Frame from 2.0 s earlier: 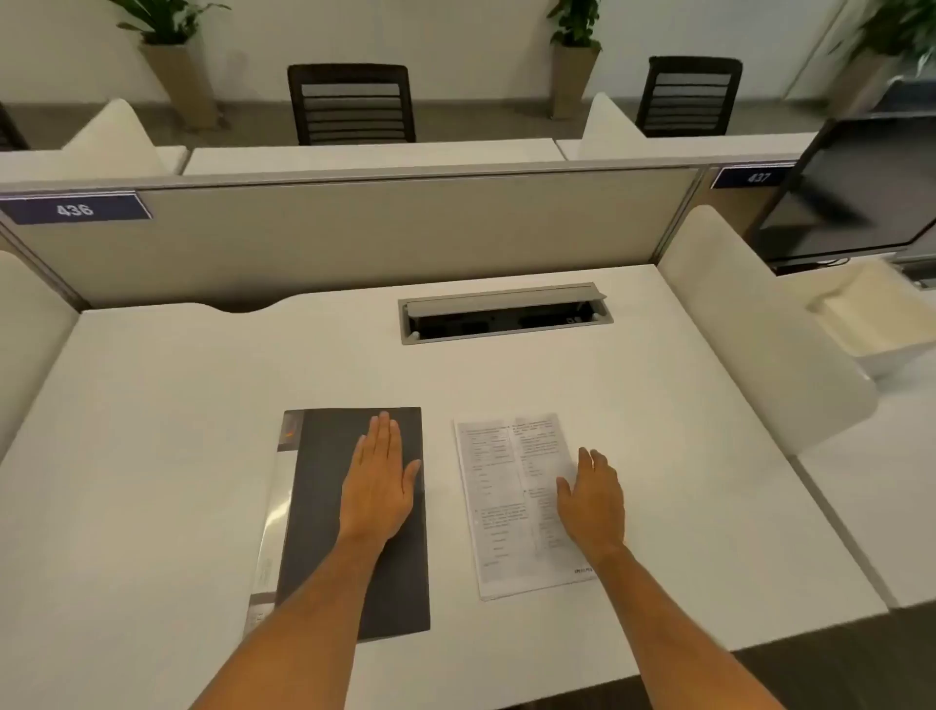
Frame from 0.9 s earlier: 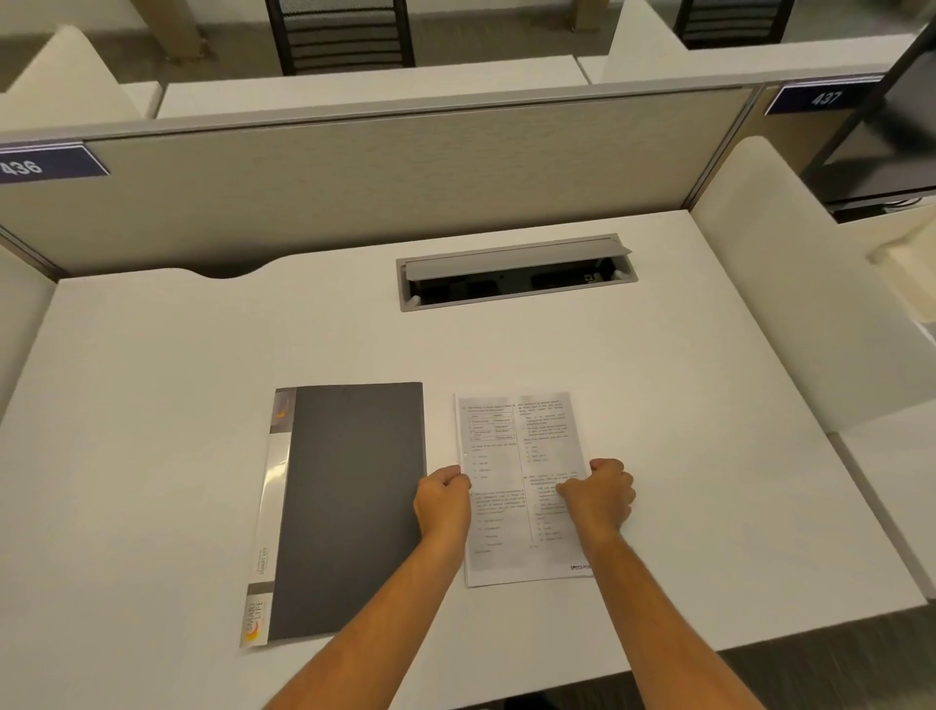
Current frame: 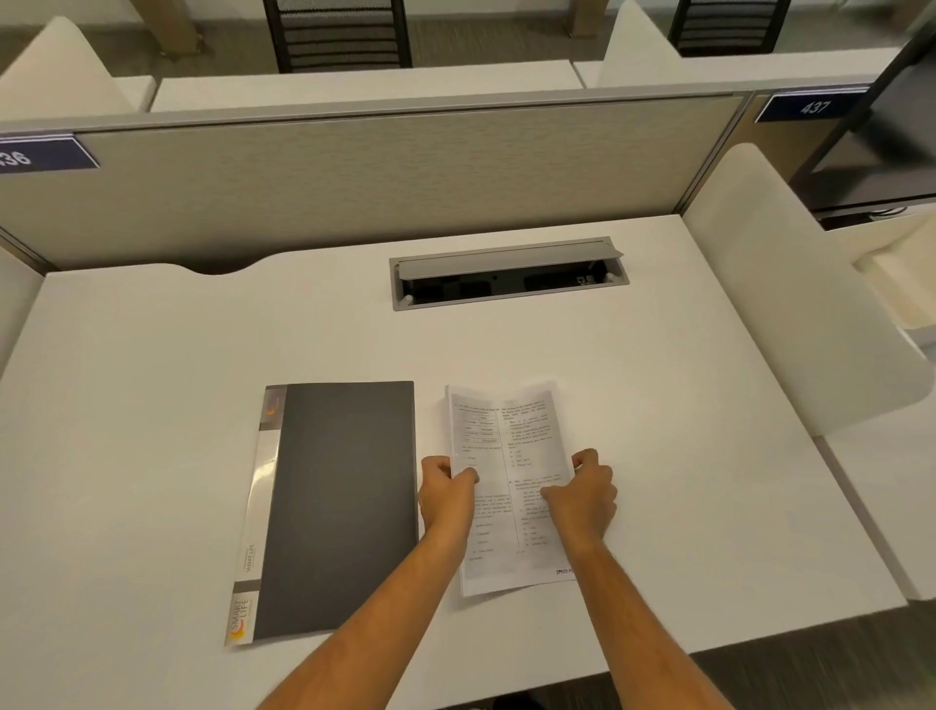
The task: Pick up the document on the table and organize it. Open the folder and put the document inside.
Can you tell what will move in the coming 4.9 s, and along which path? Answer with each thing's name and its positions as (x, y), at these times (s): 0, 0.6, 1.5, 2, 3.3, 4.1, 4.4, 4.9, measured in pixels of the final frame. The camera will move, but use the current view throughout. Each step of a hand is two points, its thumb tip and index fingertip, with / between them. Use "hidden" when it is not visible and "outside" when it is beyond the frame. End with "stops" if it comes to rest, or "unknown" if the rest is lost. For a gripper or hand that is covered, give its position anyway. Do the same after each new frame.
printed white paper document: (510, 487) (513, 460) (479, 493) (510, 496) (357, 517) stops
dark gray clip folder: (331, 507) (331, 507) (331, 507) (336, 505) (224, 523) (242, 524) (240, 524) (231, 522)
left hand: (470, 477)/(460, 470) (473, 448)/(468, 432) (434, 492)/(430, 467) (332, 654)/(320, 545) (117, 661)/outside (255, 542)/(260, 479) (258, 541)/(263, 486) (251, 459)/(251, 458)
right hand: (547, 494)/(571, 470) (539, 489)/(547, 447) (527, 509)/(527, 486) (543, 519)/(546, 497) (388, 523)/(391, 506) (380, 522)/(385, 506) stops

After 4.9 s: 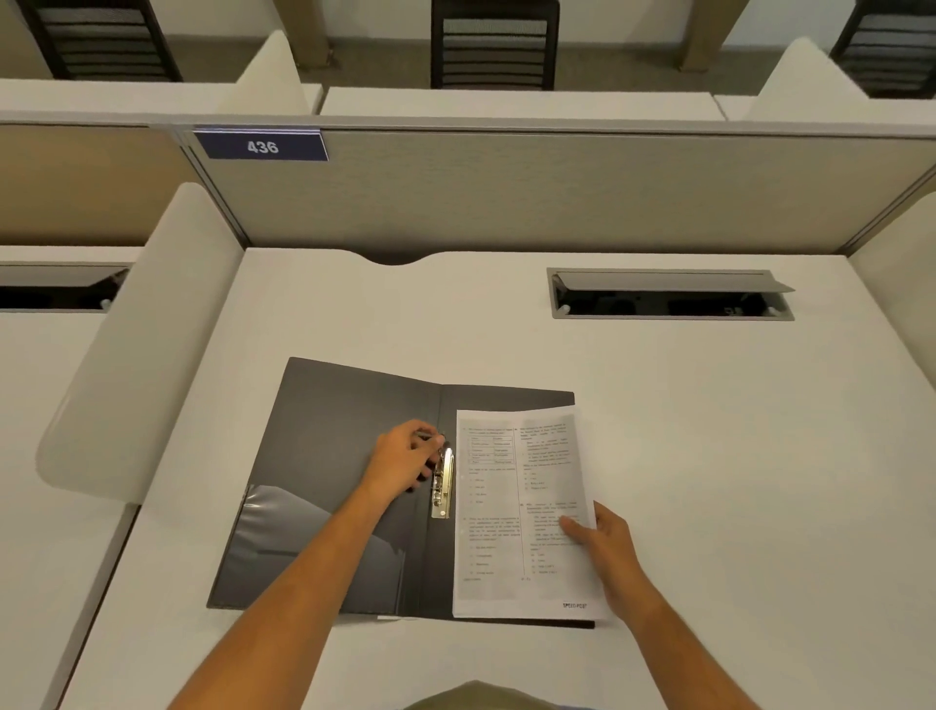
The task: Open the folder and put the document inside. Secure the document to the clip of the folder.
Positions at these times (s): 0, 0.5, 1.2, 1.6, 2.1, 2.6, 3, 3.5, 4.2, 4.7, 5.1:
printed white paper document: (524, 512) (521, 501) (515, 497) (513, 497) (506, 498) stops
left hand: (442, 439)/(438, 438) (428, 516)/(416, 490) (442, 554)/(436, 522) (444, 555)/(437, 522) (450, 560)/(423, 511) (463, 595)/(439, 520) (463, 589)/(439, 521) stops
right hand: (560, 522)/(559, 507) (559, 510)/(561, 490) (551, 506)/(555, 486) (546, 503)/(551, 485) (538, 503)/(555, 481) (556, 491)/(569, 486) (570, 483)/(571, 493) (564, 470)/(567, 482) (540, 480)/(556, 473) (505, 518)/(534, 441) (478, 551)/(502, 459)

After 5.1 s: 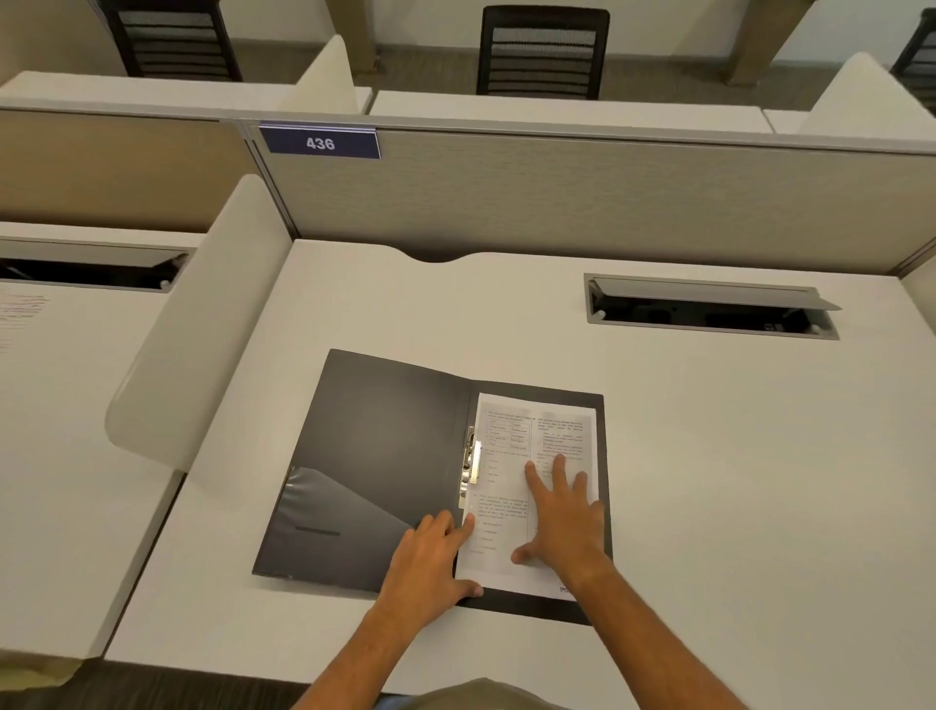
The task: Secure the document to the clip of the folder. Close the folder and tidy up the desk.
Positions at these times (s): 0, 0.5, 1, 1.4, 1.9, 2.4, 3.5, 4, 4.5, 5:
dark gray clip folder: (448, 486) (448, 486) (444, 484) (445, 485) (445, 487) (446, 487) (534, 502) (536, 499) (529, 435) (524, 364)
left hand: (486, 577)/(471, 511) (464, 427)/(469, 412) (466, 467)/(462, 466) (470, 519)/(464, 510) (463, 515)/(464, 499) (318, 500)/(273, 482) (532, 530)/(476, 475) (560, 581)/(496, 495) (547, 503)/(492, 430) (535, 417)/(488, 359)
right hand: (503, 544)/(531, 456) (503, 545)/(530, 459) (503, 543)/(532, 458) (503, 544)/(531, 458) (503, 543)/(531, 458) (502, 541)/(533, 458) (628, 484)/(597, 495) (556, 557)/(581, 494) (553, 486)/(566, 439) (549, 408)/(555, 372)

